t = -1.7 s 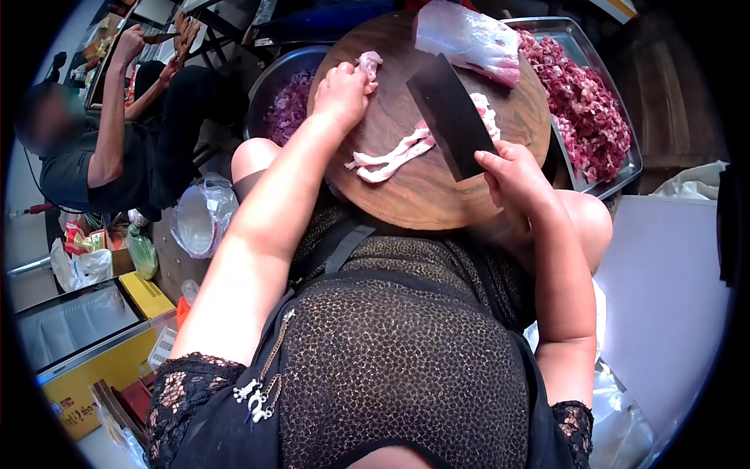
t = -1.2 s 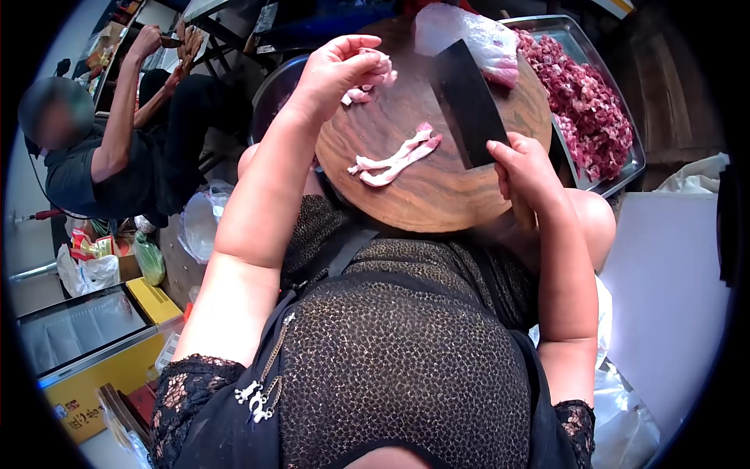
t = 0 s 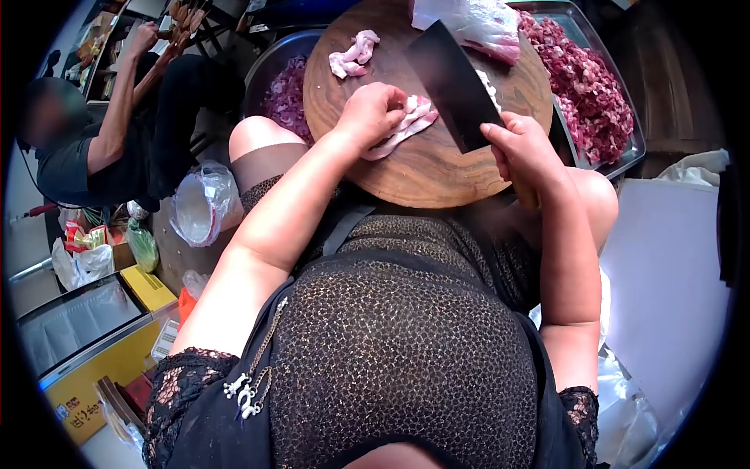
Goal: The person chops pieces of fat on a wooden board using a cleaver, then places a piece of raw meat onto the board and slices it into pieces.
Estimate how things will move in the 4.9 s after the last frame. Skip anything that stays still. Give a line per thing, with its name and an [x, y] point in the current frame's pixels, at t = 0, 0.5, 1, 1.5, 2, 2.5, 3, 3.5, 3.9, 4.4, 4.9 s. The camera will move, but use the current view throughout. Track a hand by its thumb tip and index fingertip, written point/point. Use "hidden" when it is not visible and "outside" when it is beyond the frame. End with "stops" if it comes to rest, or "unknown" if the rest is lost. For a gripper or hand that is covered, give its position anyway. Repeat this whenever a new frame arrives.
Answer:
cleaver with wooden handle: [456, 90] [462, 111] [442, 124] [449, 88] [436, 128] [426, 130] [404, 74] [400, 133] [402, 83] [364, 119] [385, 152]
long fat strip with red tip: [401, 136] [404, 129] [402, 118] [404, 117] [401, 121] [398, 131] [386, 139] [378, 138] [368, 147] [366, 151] [365, 154]
thin pale fat strip: [403, 122] [403, 112] [399, 106] [395, 99] [386, 110] [378, 120] [370, 130] [358, 134] [348, 137] hidden hidden
curled pale fat strip: [402, 109] [410, 102] [407, 101] [403, 100] [397, 106] [391, 112] [386, 118] [377, 121] [370, 124] hidden hidden
left hand: [399, 112]/[400, 99] [407, 115]/[411, 106] [423, 120]/[431, 102] [416, 118]/[407, 93] [422, 123]/[433, 109] [402, 125]/[404, 119] [378, 114]/[380, 108] [395, 136]/[399, 126] [359, 119]/[363, 104] [384, 150]/[384, 134] [364, 161]/[369, 145]
right hand: [484, 122]/[490, 135] [489, 148]/[494, 147] [487, 161]/[488, 162] [478, 130]/[490, 136] [473, 169]/[473, 174] [459, 170]/[468, 175] [436, 111]/[446, 112] [439, 180]/[445, 183] [435, 132]/[442, 134] [408, 159]/[413, 160] [424, 190]/[434, 193]

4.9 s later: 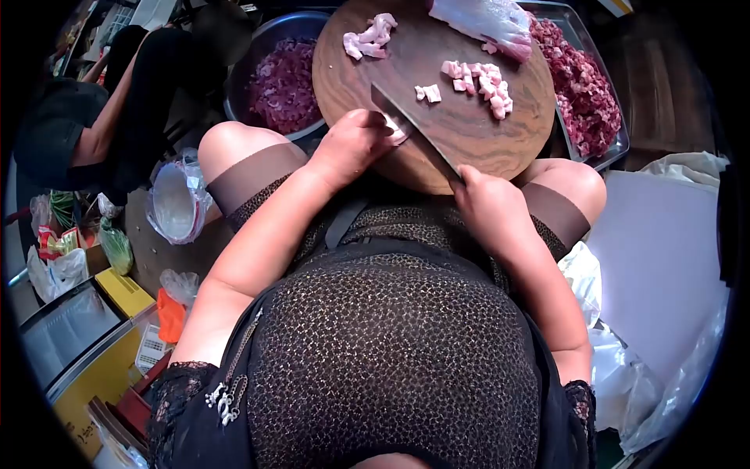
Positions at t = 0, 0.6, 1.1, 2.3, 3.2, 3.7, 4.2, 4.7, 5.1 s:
cleaver with wooden handle: [418, 137] [408, 101] [429, 136] [489, 84] [494, 91] [491, 89] [493, 88] [486, 90] [483, 90]
long fat strip with pink end: [362, 45] [362, 45] [362, 45] [374, 36] [428, 110] stops
bent pale fat strip: [381, 28] [381, 28] [381, 28] [381, 28] [381, 28] [375, 42] [439, 85] [429, 90] [427, 97]
short piece of pink fat: hidden hidden hidden hidden [488, 30] [488, 30] [488, 30] [488, 30] [436, 12]
left hand: [384, 146]/[390, 130] [393, 135]/[384, 124] [374, 151]/[362, 125] [384, 29]/[383, 26] [411, 115]/[398, 94] [365, 58]/[355, 55] [456, 82]/[445, 80] [414, 107]/[408, 89] [394, 54]/[383, 52]
right hand: [460, 177]/[465, 180] [445, 131]/[454, 131] [465, 191]/[466, 179] [511, 126]/[517, 136] [506, 124]/[507, 134] [505, 125]/[506, 132] [505, 123]/[507, 132] [503, 126]/[506, 136] [501, 127]/[499, 131]

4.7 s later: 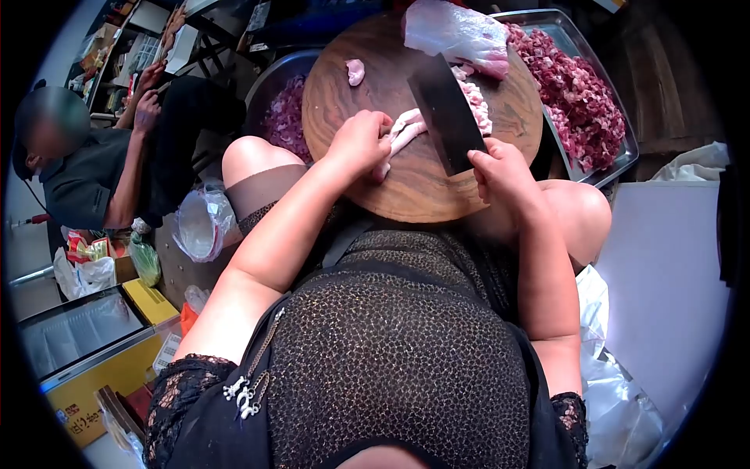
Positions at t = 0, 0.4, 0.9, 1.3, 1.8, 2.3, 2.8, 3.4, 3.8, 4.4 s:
cleaver with wooden handle: [449, 116] [451, 116] [470, 95] [463, 104] [463, 103] [471, 98] [437, 72] [389, 79] [401, 45] [431, 114]
short piece of pink fat: [355, 72] [354, 68] [382, 46] [394, 111] [391, 114] [397, 97] [396, 88] [395, 82] [397, 87] hidden
left hand: [388, 140]/[384, 123] [368, 90]/[361, 89] [377, 56]/[382, 45] [394, 124]/[388, 102] [395, 114]/[383, 110] [380, 111]/[353, 88] [401, 96]/[397, 96] [400, 94]/[408, 86] [405, 93]/[407, 85] [409, 116]/[408, 106]
right hand: [469, 151]/[473, 160] [471, 151]/[471, 156] [482, 136]/[481, 143] [478, 142]/[480, 151] [478, 143]/[479, 150] [484, 140]/[483, 148] [464, 114]/[467, 119] [437, 106]/[448, 110] [429, 74]/[439, 76] [461, 156]/[468, 158]

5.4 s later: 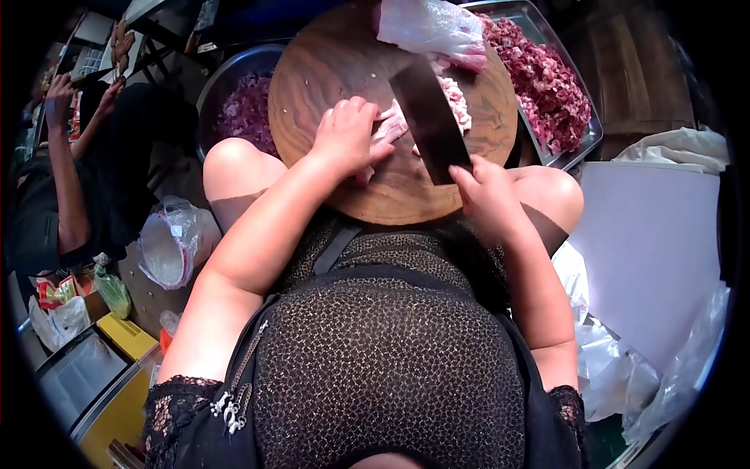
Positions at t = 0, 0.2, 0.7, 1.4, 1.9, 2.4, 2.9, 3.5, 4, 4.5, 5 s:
cleaver with wooden handle: [432, 124] [451, 107] [398, 117] [403, 128] [372, 70] [383, 134] [387, 129] [353, 92] [390, 171] [364, 91] [396, 185]
long fat strip with pink end: [384, 143] [385, 141] [376, 153] [377, 149] [376, 151] [374, 156] [374, 157] [369, 163] [364, 171] [364, 166] [366, 164]
bent pale fat strip: [387, 122] [382, 118] [379, 119] [375, 120] [377, 129] [370, 133] [363, 138] hidden hidden hidden hidden
pile of diced fat: [455, 106] [440, 109] [437, 103] stops
left hand: [388, 145]/[374, 115] [376, 147]/[365, 124] [398, 132]/[403, 122] [384, 132]/[385, 125] [373, 125]/[375, 113] [377, 146]/[384, 141] [350, 140]/[351, 130] [358, 156]/[362, 142] [358, 155]/[365, 159] [346, 154]/[352, 149] [360, 177]/[366, 172]
right hand: [453, 171]/[454, 180] [476, 157]/[479, 150] [447, 160]/[448, 164] [448, 172]/[455, 177] [407, 113]/[412, 113] [431, 176]/[431, 178] [427, 172]/[435, 172] [385, 127]/[395, 123] [428, 204]/[437, 202] [390, 135]/[401, 132] [441, 221]/[451, 218]

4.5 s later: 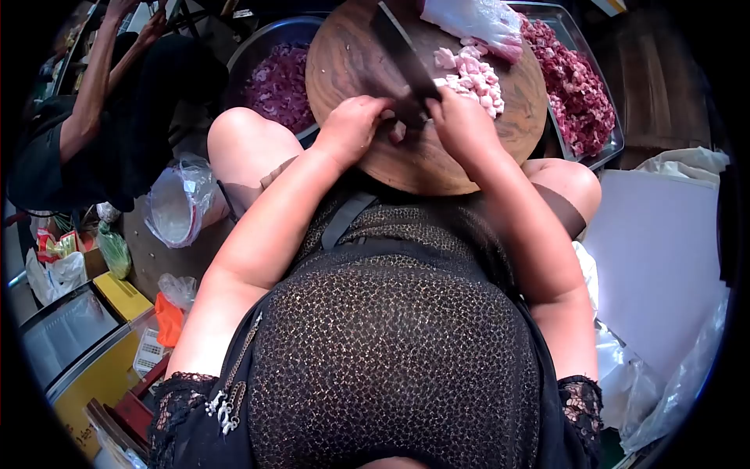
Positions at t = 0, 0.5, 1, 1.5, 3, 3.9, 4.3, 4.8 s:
cleaver with wooden handle: [408, 59] [431, 149] [413, 74] [471, 125] [430, 68] outside [566, 23] [558, 15]
pile of diced fat: [472, 77] [472, 77] [472, 77] [472, 77] [422, 60] [281, 70] stops
small white fat scrap: [462, 139] [462, 139] [462, 139] [462, 139] [462, 139] [462, 139] [465, 130] [286, 21]
left hand: [382, 118]/[388, 113] [393, 142]/[400, 137] [400, 136]/[405, 117] [364, 129]/[360, 118] [448, 81]/[417, 36] [234, 4]/[234, 4] [464, 136]/[464, 122] outside
right hand: [429, 102]/[438, 103] [472, 190]/[481, 190] [442, 120]/[451, 122] [495, 169]/[491, 171] [422, 108]/[424, 117] [563, 58]/[562, 72] stops

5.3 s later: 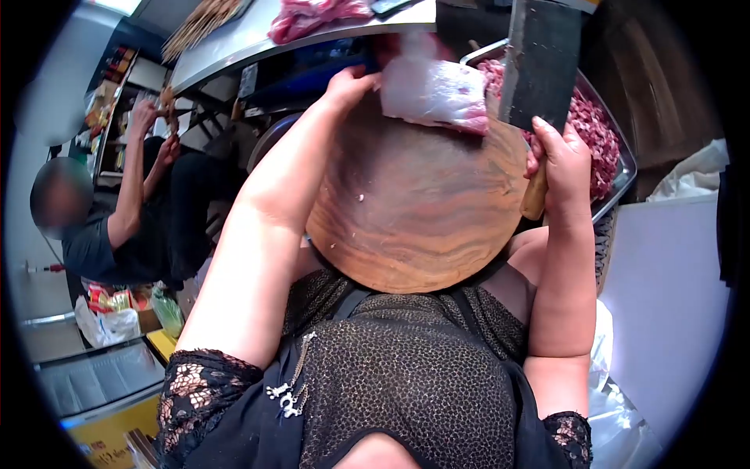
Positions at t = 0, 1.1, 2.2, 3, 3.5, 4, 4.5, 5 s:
cleaver with wooden handle: [540, 68] [558, 105] [526, 104] [499, 120] [506, 125] [407, 174] [413, 175] [414, 164]
large slab of raw meat: [435, 93] [421, 210] [423, 209] [412, 170] [380, 207] [378, 213] stops
left hand: [379, 76]/[364, 71] [327, 212]/[349, 209] [384, 211]/[397, 179] [402, 202]/[398, 192] [338, 235]/[347, 225] [395, 186]/[400, 173] [388, 186]/[398, 167] [393, 192]/[393, 168]
right hand: [537, 118]/[538, 131] [556, 140]/[560, 163] [525, 145]/[530, 160] [509, 156]/[509, 163] [520, 178]/[518, 186] [458, 219]/[457, 204] [469, 214]/[467, 198] [463, 199]/[478, 204]

